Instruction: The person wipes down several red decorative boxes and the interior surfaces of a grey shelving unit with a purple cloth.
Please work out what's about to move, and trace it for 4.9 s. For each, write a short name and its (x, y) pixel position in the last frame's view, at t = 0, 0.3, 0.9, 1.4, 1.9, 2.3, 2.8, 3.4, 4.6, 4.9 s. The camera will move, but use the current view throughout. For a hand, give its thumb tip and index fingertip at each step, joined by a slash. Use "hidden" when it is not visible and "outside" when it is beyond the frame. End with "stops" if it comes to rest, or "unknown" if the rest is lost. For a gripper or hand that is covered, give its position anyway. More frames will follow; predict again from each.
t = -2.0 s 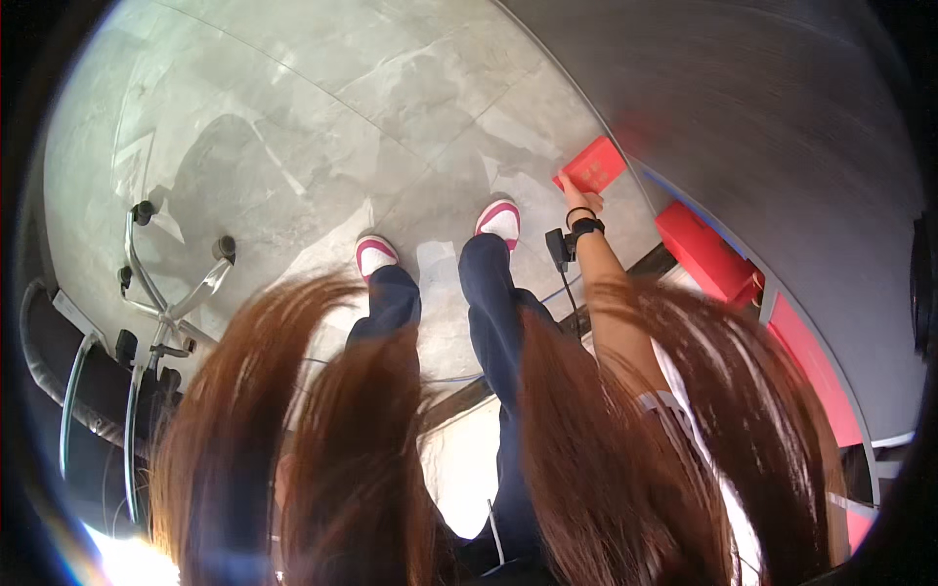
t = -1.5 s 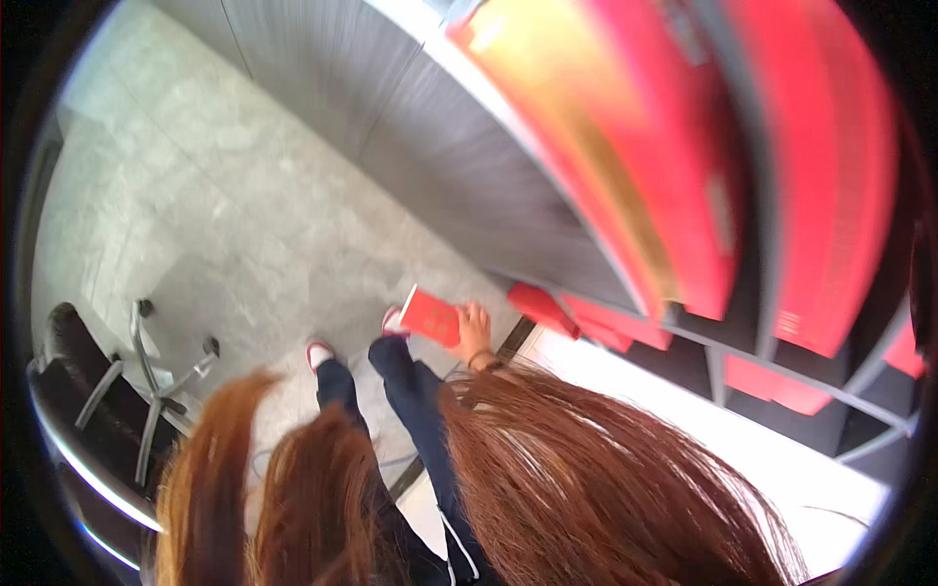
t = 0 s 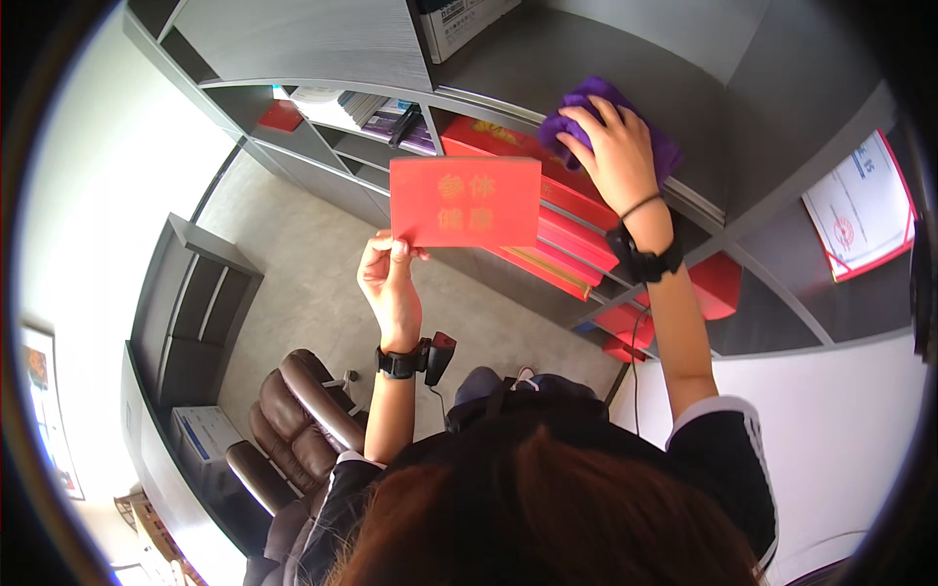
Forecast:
small red booklet with gold characters: (465, 202) (504, 144) (560, 129) (539, 129) (564, 129) (568, 120) (540, 92) (587, 123) (646, 177) (623, 172)
purple cloth: (604, 129) (644, 137) (493, 113) (579, 122) (631, 189) (653, 202) (638, 230) (583, 207) (546, 193) (539, 192)
left hand: (403, 241)/(406, 243) (440, 186)/(446, 188) (498, 167)/(498, 155) (503, 162)/(511, 161) (502, 158)/(509, 152) (496, 153)/(502, 156) (481, 143)/(486, 147) (527, 180)/(527, 186) (481, 190)/(521, 171) (514, 198)/(555, 184)
right hand: (568, 137)/(571, 113) (645, 127)/(650, 101) (480, 134)/(481, 104) (551, 137)/(562, 110) (683, 175)/(658, 152) (695, 248)/(688, 190) (685, 247)/(669, 201) (617, 195)/(618, 172) (606, 219)/(622, 199) (581, 213)/(590, 192)

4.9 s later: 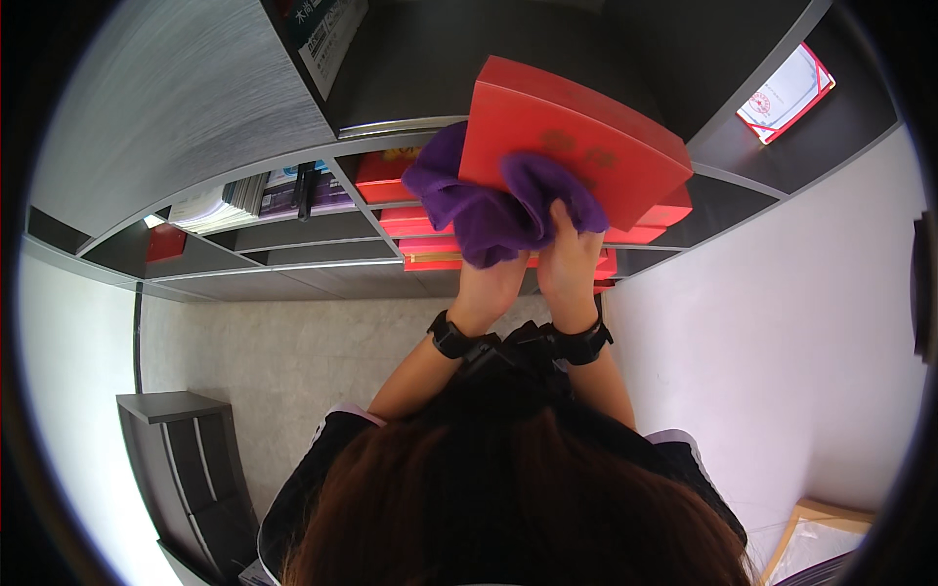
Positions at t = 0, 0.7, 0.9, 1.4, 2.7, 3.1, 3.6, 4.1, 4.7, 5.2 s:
small red booklet with gold characters: (575, 144) (526, 153) (516, 148) (527, 160) (546, 206) (530, 214) (581, 190) (480, 215) (469, 210) (542, 186)
purple cloth: (498, 198) (476, 180) (453, 178) (451, 173) (466, 170) (466, 176) (358, 181) (422, 206) (408, 146) (438, 216)
left hand: (479, 217)/(508, 183) (458, 179)/(469, 155) (446, 174)/(447, 151) (443, 172)/(434, 145) (488, 199)/(465, 161) (486, 195)/(464, 165) (389, 192)/(371, 180) (445, 221)/(458, 192) (445, 215)/(462, 188) (392, 216)/(439, 192)
right hand: (553, 200)/(548, 176) (492, 236)/(529, 181) (503, 256)/(541, 189) (563, 227)/(578, 218) (580, 199)/(580, 171) (564, 204)/(564, 197) (631, 192)/(629, 179) (499, 241)/(504, 240) (490, 271)/(500, 273) (562, 236)/(569, 244)

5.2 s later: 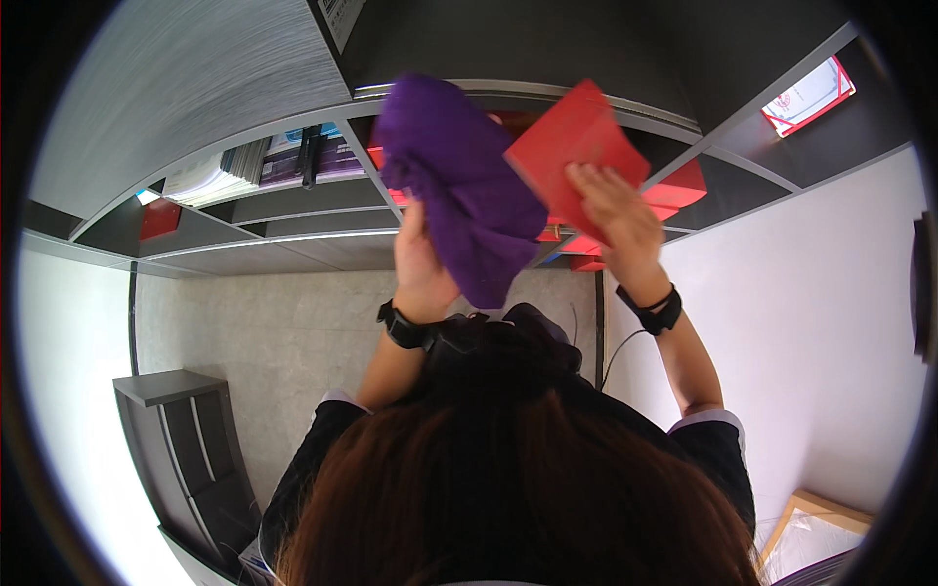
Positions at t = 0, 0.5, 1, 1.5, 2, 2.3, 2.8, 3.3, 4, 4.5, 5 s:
small red booklet with gold characters: (575, 158) (532, 179) (520, 189) (466, 254) (501, 227) (499, 226) (479, 150) (423, 134) hidden hidden (389, 138)
purple cloth: (462, 183) (453, 179) (456, 183) (431, 168) (421, 221) (427, 220) (398, 229) (368, 234) (444, 82) (453, 82) (414, 43)
left hand: (413, 182)/(462, 159) (433, 211)/(482, 180) (486, 222)/(504, 196) (445, 216)/(476, 184) (401, 209)/(442, 199) (407, 208)/(438, 202) (357, 221)/(401, 200) (323, 242)/(366, 204) (482, 111)/(489, 41) (458, 118)/(443, 71) (447, 64)/(409, 39)
right hand: (592, 212)/(600, 219) (576, 134)/(568, 118) (503, 223)/(576, 129) (467, 315)/(475, 193) (535, 230)/(531, 210) (527, 221)/(539, 193) (507, 154)/(513, 142) (457, 160)/(455, 114) (536, 123)/(518, 78) (490, 101)/(466, 58) (434, 14)/(414, 18)

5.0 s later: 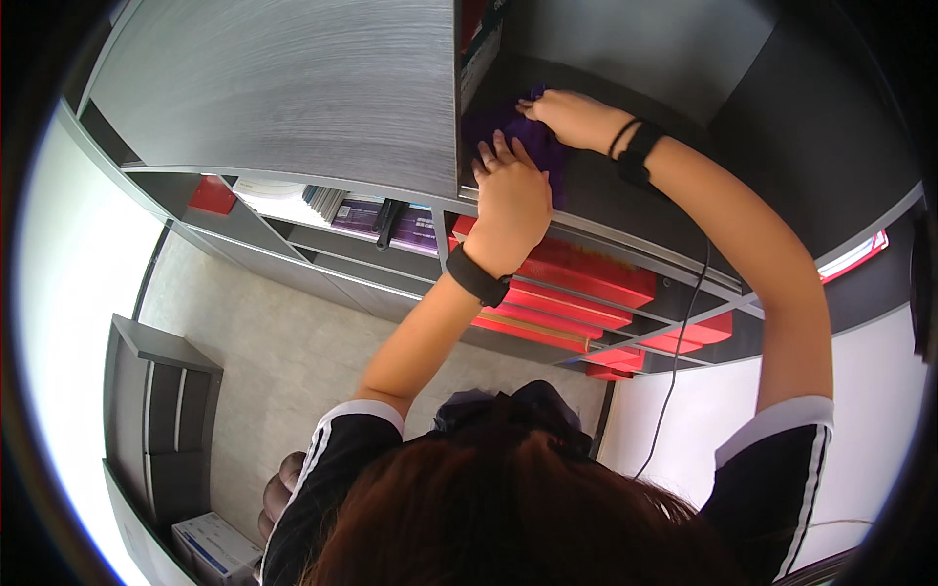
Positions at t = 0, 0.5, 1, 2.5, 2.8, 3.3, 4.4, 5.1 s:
purple cloth: (516, 142) (522, 103) (513, 76) (682, 307) (735, 353) (792, 325) (754, 288) (778, 297)
left hand: (542, 175)/(514, 138) (560, 163)/(542, 142) (557, 114)/(547, 111) (736, 511)/(759, 504) (787, 563)/(782, 556) (832, 509)/(825, 507) (843, 527)/(831, 537) (780, 333)/(780, 297)
right hand: (539, 117)/(520, 115) (510, 91)/(511, 75) (513, 76)/(501, 56) (692, 316)/(691, 280) (745, 359)/(757, 325) (803, 321)/(814, 297) (766, 262)/(767, 245) (783, 283)/(787, 271)

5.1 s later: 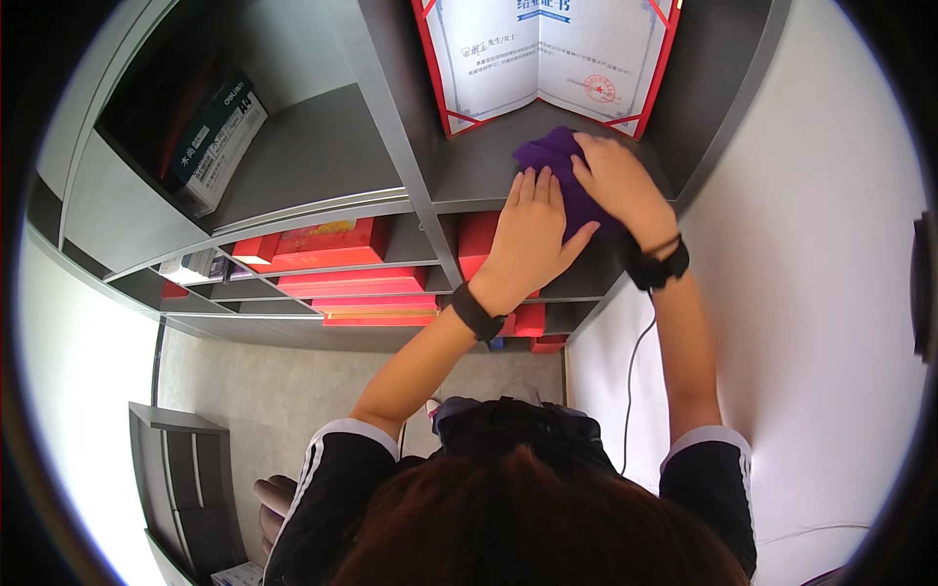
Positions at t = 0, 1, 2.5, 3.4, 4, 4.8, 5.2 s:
purple cloth: (564, 176) (471, 178) (470, 162) (607, 170) (509, 177) (338, 9) outside
left hand: (583, 217)/(553, 173) (484, 237)/(467, 196) (489, 223)/(469, 181) (598, 210)/(603, 169) (487, 231)/(496, 185) (381, 103)/(341, 35) (368, 31)/outside
right hand: (574, 157)/(578, 140) (490, 197)/(498, 152) (486, 184)/(482, 145) (626, 190)/(640, 159) (525, 203)/(528, 162) (398, 30)/outside outside

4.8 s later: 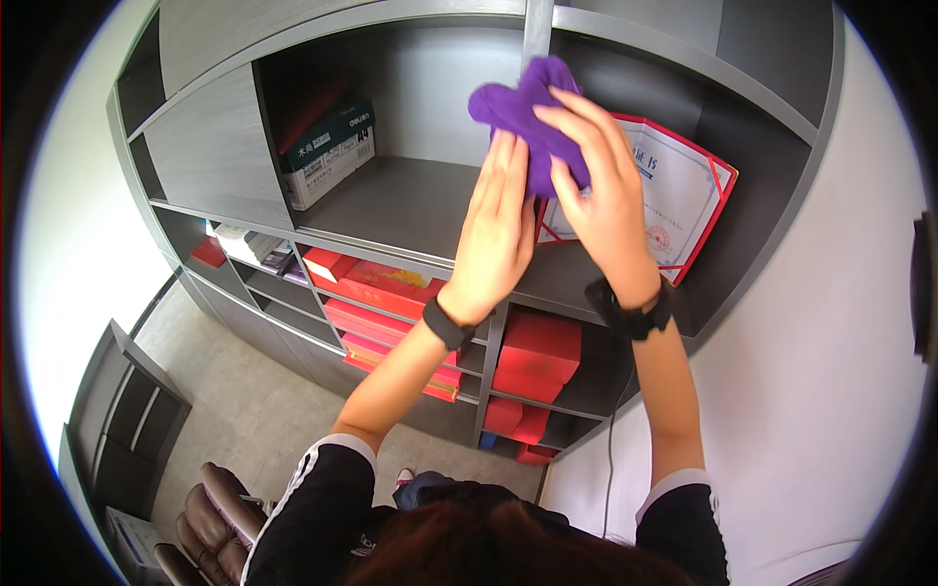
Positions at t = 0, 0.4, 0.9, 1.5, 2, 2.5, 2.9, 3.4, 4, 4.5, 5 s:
purple cloth: (531, 123) (510, 61) (513, 60) (600, 44) (794, 113) (781, 195) (742, 268) (692, 304) (682, 299) (682, 328) (686, 306)
left hand: (522, 201)/(524, 142) (529, 143)/(521, 86) (535, 125)/(522, 66) (586, 84)/(611, 26) (771, 139)/(791, 101) (777, 184)/(795, 155) (715, 300)/(736, 280) (668, 350)/(679, 337) (673, 334)/(676, 328) (667, 354)/(673, 347) (662, 336)/(671, 328)
right hand: (562, 160)/(546, 117) (526, 86)/(499, 52) (536, 63)/(503, 26) (634, 37)/outside (811, 144)/(825, 104) (802, 201)/(833, 172) (746, 308)/(760, 280) (689, 330)/(693, 303) (685, 309)/(688, 286) (689, 331)/(693, 307) (696, 314)/(697, 286)

